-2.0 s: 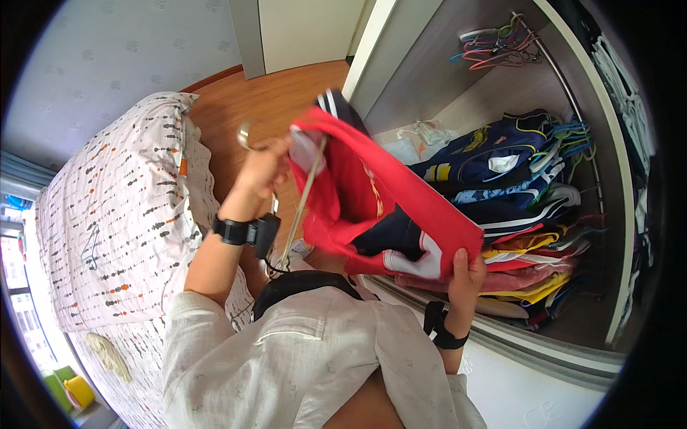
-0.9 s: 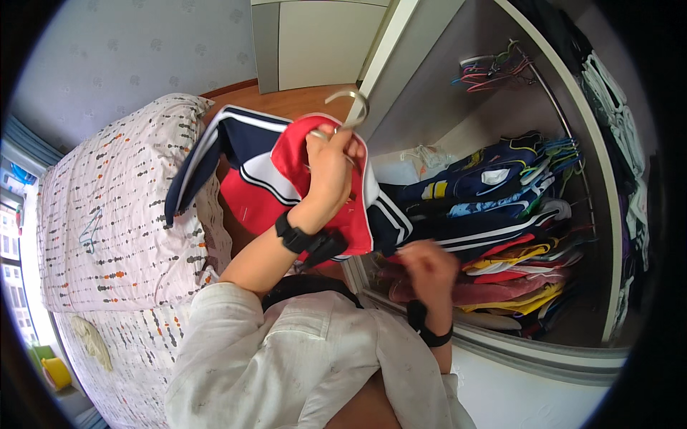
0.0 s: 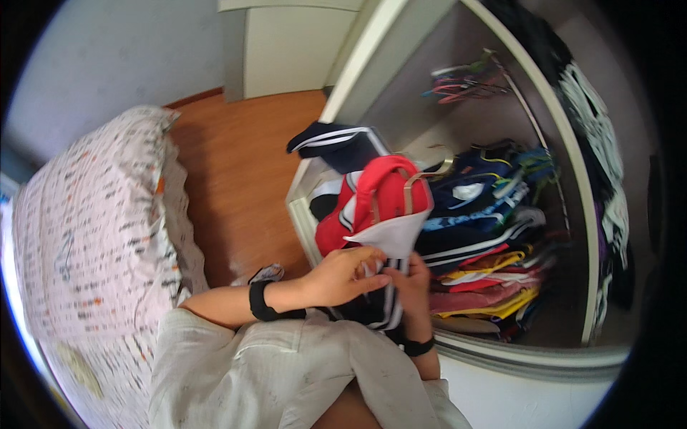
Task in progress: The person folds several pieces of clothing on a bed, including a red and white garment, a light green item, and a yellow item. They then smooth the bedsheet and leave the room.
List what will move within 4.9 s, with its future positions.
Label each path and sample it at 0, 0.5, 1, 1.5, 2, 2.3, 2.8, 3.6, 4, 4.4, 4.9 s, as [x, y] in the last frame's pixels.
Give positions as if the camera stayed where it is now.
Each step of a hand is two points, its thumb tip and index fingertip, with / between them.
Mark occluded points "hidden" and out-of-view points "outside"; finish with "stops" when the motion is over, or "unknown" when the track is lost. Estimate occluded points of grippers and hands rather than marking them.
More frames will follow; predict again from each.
red, white and navy jacket: [370, 212] [397, 209] [428, 176] [410, 170] [420, 183] [420, 183] [420, 183] hidden hidden hidden hidden
silver metal hanger: [414, 182] [479, 147] hidden hidden hidden hidden hidden hidden hidden hidden hidden
left hand: [384, 281]/[379, 263] [442, 191]/[448, 187] [499, 140]/[501, 138] [439, 126]/[446, 110] [323, 227]/[327, 210] [298, 254]/[292, 244] [222, 203]/[215, 182] [214, 380]/[209, 382] outside [204, 425]/[205, 423] outside
right hand: [386, 269]/[389, 253] [394, 269]/[406, 256] [404, 295]/[407, 291] [401, 282]/[400, 281] [389, 302]/[388, 300] [355, 298]/[354, 295] [295, 239]/[297, 237] [202, 265]/[200, 262] [181, 243]/[180, 242] [155, 358]/[155, 358] [158, 396]/[158, 395]

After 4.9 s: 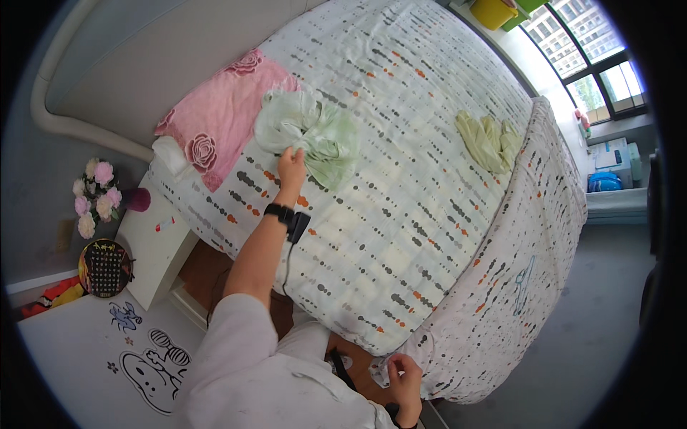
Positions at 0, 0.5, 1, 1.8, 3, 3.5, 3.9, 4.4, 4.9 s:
light green checked shorts: [309, 134] [389, 311] [443, 314] [458, 352] [480, 363] [507, 298] [506, 311] [496, 313] [459, 311]
left hand: [302, 151]/[301, 155] [422, 318]/[442, 301] [446, 351]/[455, 342] [483, 310]/[486, 300] [424, 328]/[449, 319] [607, 287]/[608, 261] [591, 351]/[609, 336] [533, 282]/[539, 276] [497, 259]/[502, 253]
right hand: [391, 362]/[393, 360] [432, 315]/[446, 291] [442, 380]/[455, 358] [521, 395]/[519, 383] [536, 382]/[541, 379] [511, 367]/[517, 361] [518, 361]/[529, 350] [541, 373]/[545, 369] [514, 364]/[518, 360]

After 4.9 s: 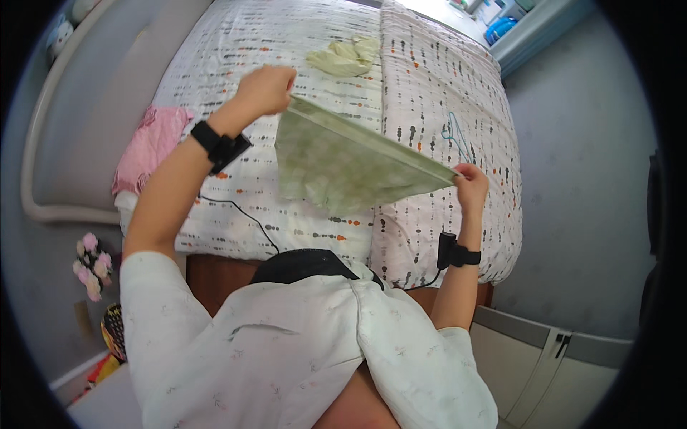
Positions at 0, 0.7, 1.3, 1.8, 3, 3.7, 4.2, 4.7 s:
light green checked shorts: [354, 161] [339, 168] [334, 134] [311, 132] [338, 133] [342, 128] [351, 86] [319, 166]
left hand: [283, 86]/[282, 81] [261, 134]/[256, 127] [261, 86]/[258, 81] [256, 167]/[259, 157] [321, 122]/[327, 103] [305, 104]/[321, 89] [316, 73]/[327, 64] [288, 212]/[294, 205]
right hand: [456, 173]/[454, 167] [429, 207]/[429, 204] [424, 135]/[424, 130] [365, 190]/[363, 181] [360, 164]/[359, 154] [381, 155]/[381, 147] [378, 111]/[382, 100] [330, 226]/[330, 215]

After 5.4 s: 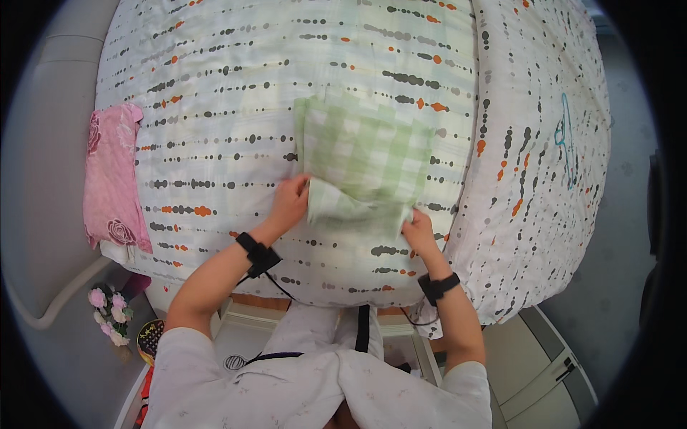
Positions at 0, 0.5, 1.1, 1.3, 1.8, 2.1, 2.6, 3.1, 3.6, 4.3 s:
light green checked shorts: [363, 169] [361, 167] [359, 186] [365, 164] [358, 165] stops
pale yellow T-shirt: outside outside outside outside outside outside outside [442, 38] [499, 248] [498, 368]
left hand: [315, 194]/[317, 188] [306, 213]/[301, 207] [309, 192]/[314, 186] [318, 143]/[315, 142] [360, 178]/[354, 142] [298, 153]/[280, 125] outside [459, 160]/[454, 155] [437, 193]/[440, 199] [484, 360]/[470, 361]
right hand: [393, 218]/[390, 215] [395, 232]/[409, 221] [418, 214]/[412, 202] [415, 178]/[411, 179] [374, 188]/[389, 163] [412, 186]/[433, 166] [421, 177]/[443, 154] [453, 162]/[458, 149] [523, 261]/[525, 216] [471, 354]/[486, 340]

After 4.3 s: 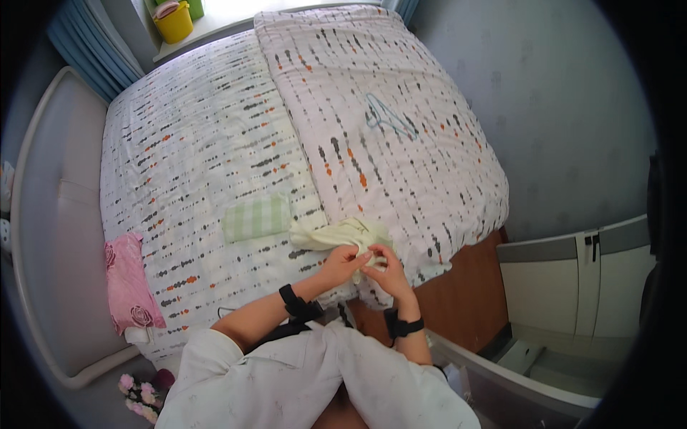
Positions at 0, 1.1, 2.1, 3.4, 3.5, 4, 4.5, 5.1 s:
pale yellow T-shirt: [343, 238] [336, 256] [342, 276] [331, 271] [330, 271] [304, 273] [301, 288] [378, 262]
left hand: [368, 257]/[362, 266] [347, 219]/[352, 208] [346, 247]/[342, 243] [242, 225]/[246, 227] [215, 218]/[210, 213] [337, 225]/[345, 223] [323, 234]/[342, 233] [312, 267]/[315, 246]
right hand: [366, 265]/[370, 250] [401, 354]/[396, 342] [389, 355]/[397, 344] [424, 274]/[424, 264] [423, 273]/[421, 267] [315, 321]/[296, 322] [309, 355]/[289, 352] [477, 224]/[462, 222]

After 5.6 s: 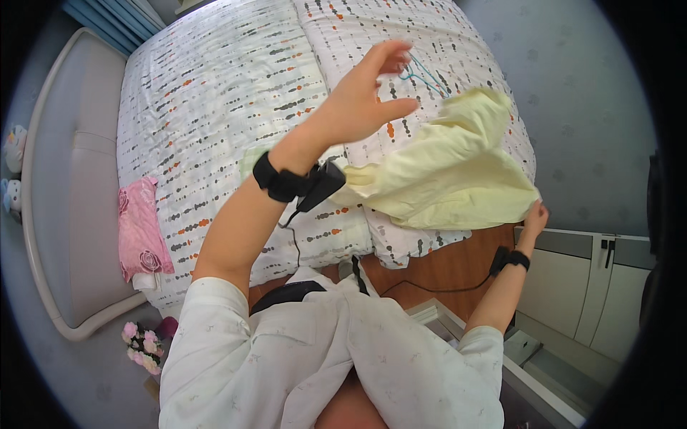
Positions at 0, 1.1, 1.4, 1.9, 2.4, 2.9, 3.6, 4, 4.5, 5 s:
pale yellow T-shirt: [451, 172] [412, 189] [458, 177] [466, 144] [440, 103] [394, 186] [393, 192] [396, 192] [385, 193] [389, 210]
left hand: [401, 111]/[398, 64] [364, 174]/[363, 173] [409, 156]/[407, 152] [398, 58]/[392, 42] [342, 76]/[347, 71] [334, 177]/[335, 170] [335, 142]/[331, 137] [337, 138]/[337, 143] [334, 157]/[330, 153] [338, 188]/[333, 185]
right hand: [533, 200]/[534, 203] [446, 155]/[445, 149] [550, 169]/[544, 172] [568, 165]/[574, 170] [525, 194]/[528, 188] [434, 239]/[435, 239] [475, 194]/[475, 194] [472, 184]/[471, 189] [468, 213]/[469, 212] [463, 233]/[467, 234]

